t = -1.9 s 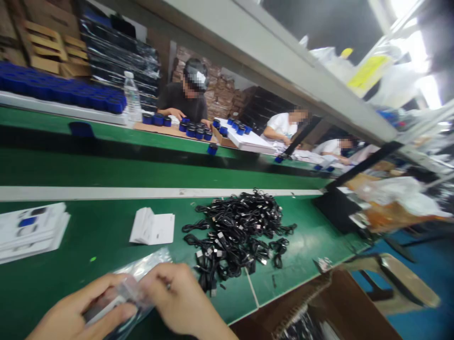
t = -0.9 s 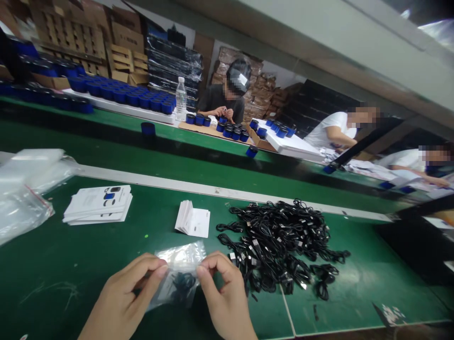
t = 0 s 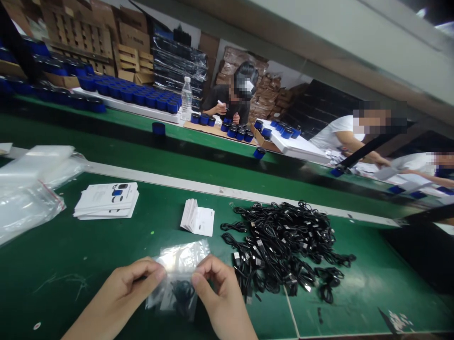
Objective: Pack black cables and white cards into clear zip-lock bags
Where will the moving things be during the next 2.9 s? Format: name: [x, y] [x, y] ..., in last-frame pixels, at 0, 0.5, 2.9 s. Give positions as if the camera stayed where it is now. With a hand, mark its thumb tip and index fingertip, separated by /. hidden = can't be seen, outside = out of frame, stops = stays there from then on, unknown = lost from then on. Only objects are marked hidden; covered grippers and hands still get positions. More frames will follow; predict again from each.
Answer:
left hand: [168, 267]/[164, 287] [172, 277]/[176, 287] [153, 273]/[165, 280]
right hand: [195, 273]/[198, 283] [193, 281]/[197, 292] [176, 280]/[173, 291]

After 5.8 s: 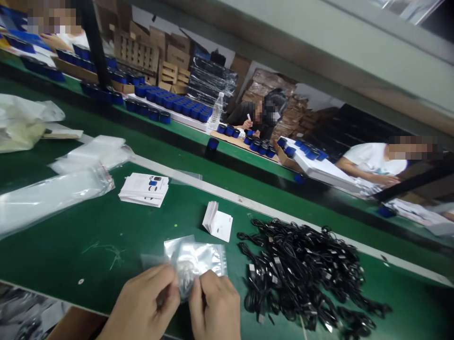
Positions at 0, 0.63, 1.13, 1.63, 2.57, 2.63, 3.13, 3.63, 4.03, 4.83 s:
clear zip-lock bag: [186, 274] [181, 249] [184, 220] [177, 207] [193, 236] [187, 241] [188, 253] [190, 244] [186, 247] [195, 238]
white folded printed card: hidden [214, 219] [187, 267] [201, 257] [192, 236] [186, 240] [185, 256] [188, 246] [183, 243] [193, 234]
coiled black USB cable: hidden hidden hidden hidden hidden hidden hidden hidden [257, 241] [202, 257]
left hand: [175, 279]/[165, 305] [174, 255]/[163, 271] [180, 227]/[174, 244] [174, 222]/[168, 236] [199, 266]/[201, 280] [200, 269]/[201, 280] unknown
right hand: [202, 280]/[197, 302] [214, 206]/[216, 216] [203, 264]/[199, 275] [197, 265]/[191, 277] [209, 255]/[209, 250] [206, 257]/[204, 258] [204, 266]/[205, 269] [205, 263]/[200, 271] [263, 239]/[253, 235] [208, 269]/[208, 287]

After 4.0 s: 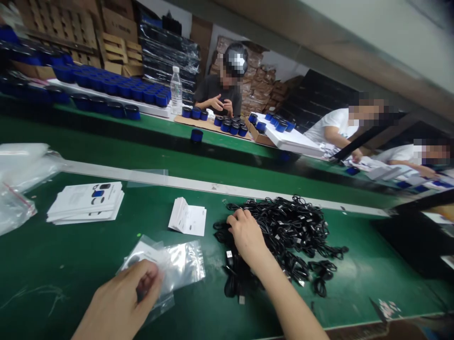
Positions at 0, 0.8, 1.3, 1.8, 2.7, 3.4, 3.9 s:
clear zip-lock bag: [148, 262] [157, 250] [165, 252] [159, 287] [159, 295] [165, 294] [165, 295]
white folded printed card: [144, 259] [154, 246] [164, 250] [157, 289] [160, 299] [166, 306] [168, 300]
coiled black USB cable: [231, 230] [166, 269] [169, 262] [159, 289] [159, 292] [163, 280] [164, 294]
left hand: [160, 275]/[154, 286] [162, 280]/[166, 278] [160, 280]/[165, 278] [170, 295]/[167, 269] [159, 268]/[157, 276] [170, 270]/[172, 266] [164, 273]/[166, 275]
right hand: [236, 226]/[227, 224] [174, 280]/[176, 300] [182, 286]/[166, 279] [176, 274]/[179, 284] [188, 272]/[189, 284] [178, 267]/[175, 277] [182, 270]/[180, 281]

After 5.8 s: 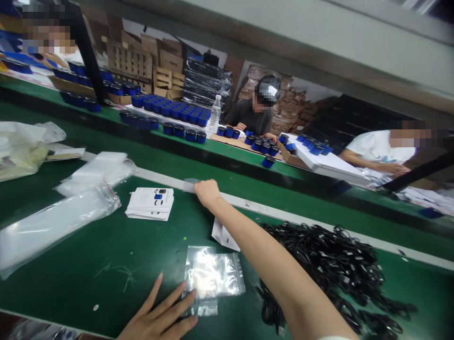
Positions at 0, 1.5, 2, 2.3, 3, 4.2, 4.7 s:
clear zip-lock bag: [196, 186] [219, 275] [216, 276] [214, 273] [197, 263] [188, 231] [200, 250]
white folded printed card: hidden hidden hidden hidden [223, 226] [209, 277] [206, 260]
left hand: outside/[203, 317] [219, 281]/[215, 305] [217, 290]/[204, 310] unknown
right hand: [193, 192]/[193, 184] [201, 295]/[220, 306] [212, 294]/[211, 305] [213, 281]/[212, 301] [222, 224]/[230, 225] [205, 284]/[202, 299] [221, 283]/[214, 291]

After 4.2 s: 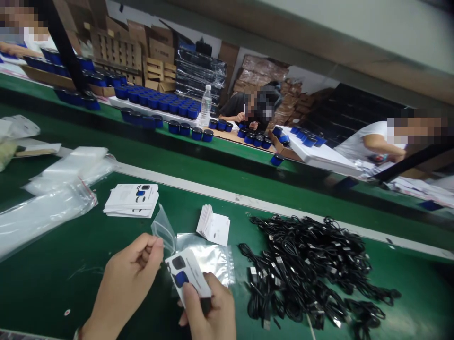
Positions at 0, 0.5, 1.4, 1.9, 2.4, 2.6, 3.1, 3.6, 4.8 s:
clear zip-lock bag: [163, 230] [174, 248] [175, 261] [189, 250] [193, 273] [188, 303] [185, 307] [189, 311] [195, 301]
white folded printed card: [187, 276] [185, 258] [172, 258] [188, 246] [190, 270] [188, 306] [184, 313] [190, 319] [195, 308]
coiled black USB cable: hidden hidden [211, 276] [200, 275] [197, 281] [188, 305] [185, 309] [188, 316] [195, 301]
left hand: [162, 243]/[160, 257] [186, 280]/[185, 288] [191, 272]/[191, 277] [190, 285]/[194, 286] [202, 309]/[202, 312] [191, 321]/[198, 282] [198, 285]/[194, 289] [193, 277]/[188, 294] [200, 273]/[201, 275]
right hand: [181, 284]/[178, 299] [200, 281]/[192, 290] [215, 276]/[210, 275] [209, 292]/[193, 286] [208, 286]/[209, 283] [202, 306]/[200, 305] [202, 304]/[206, 295] [212, 282]/[214, 302] [215, 275]/[215, 289]

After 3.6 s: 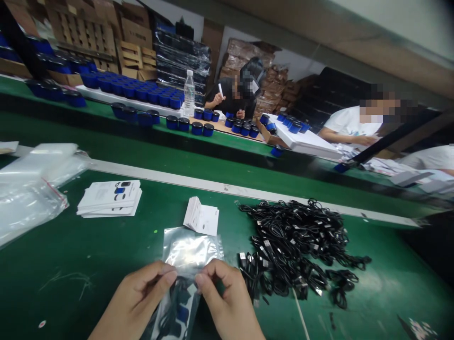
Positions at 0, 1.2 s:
clear zip-lock bag: [176, 305] [182, 295]
white folded printed card: [177, 313] [181, 301]
coiled black USB cable: [175, 310] [182, 295]
left hand: [178, 272]/[175, 288] [185, 267]/[189, 268]
right hand: [199, 274]/[202, 293] [201, 267]/[203, 280]

